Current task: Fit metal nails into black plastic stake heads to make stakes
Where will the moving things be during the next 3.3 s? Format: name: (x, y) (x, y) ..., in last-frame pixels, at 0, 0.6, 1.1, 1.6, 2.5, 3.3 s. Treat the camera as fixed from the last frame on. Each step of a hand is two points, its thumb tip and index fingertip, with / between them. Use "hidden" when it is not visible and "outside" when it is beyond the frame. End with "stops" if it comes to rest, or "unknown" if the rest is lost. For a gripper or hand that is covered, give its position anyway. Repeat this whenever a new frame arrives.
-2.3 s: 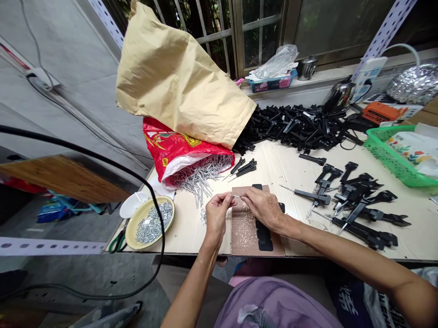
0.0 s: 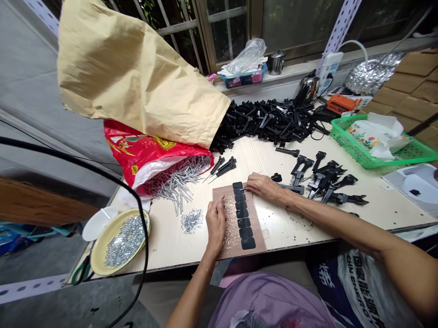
black plastic stake with metal nail: (246, 188) (246, 193) (246, 208) (246, 225) hidden (212, 190)
left hand: (223, 202)/(225, 196) (227, 200)/(227, 194) (225, 200)/(225, 193) (224, 199)/(225, 193) (176, 227)/(179, 220) (191, 210)/(192, 212)
right hand: (247, 188)/(248, 191) (251, 201)/(249, 205) (251, 205)/(251, 211) (251, 225)/(252, 227) (216, 179)/(219, 180) (215, 191)/(208, 189)

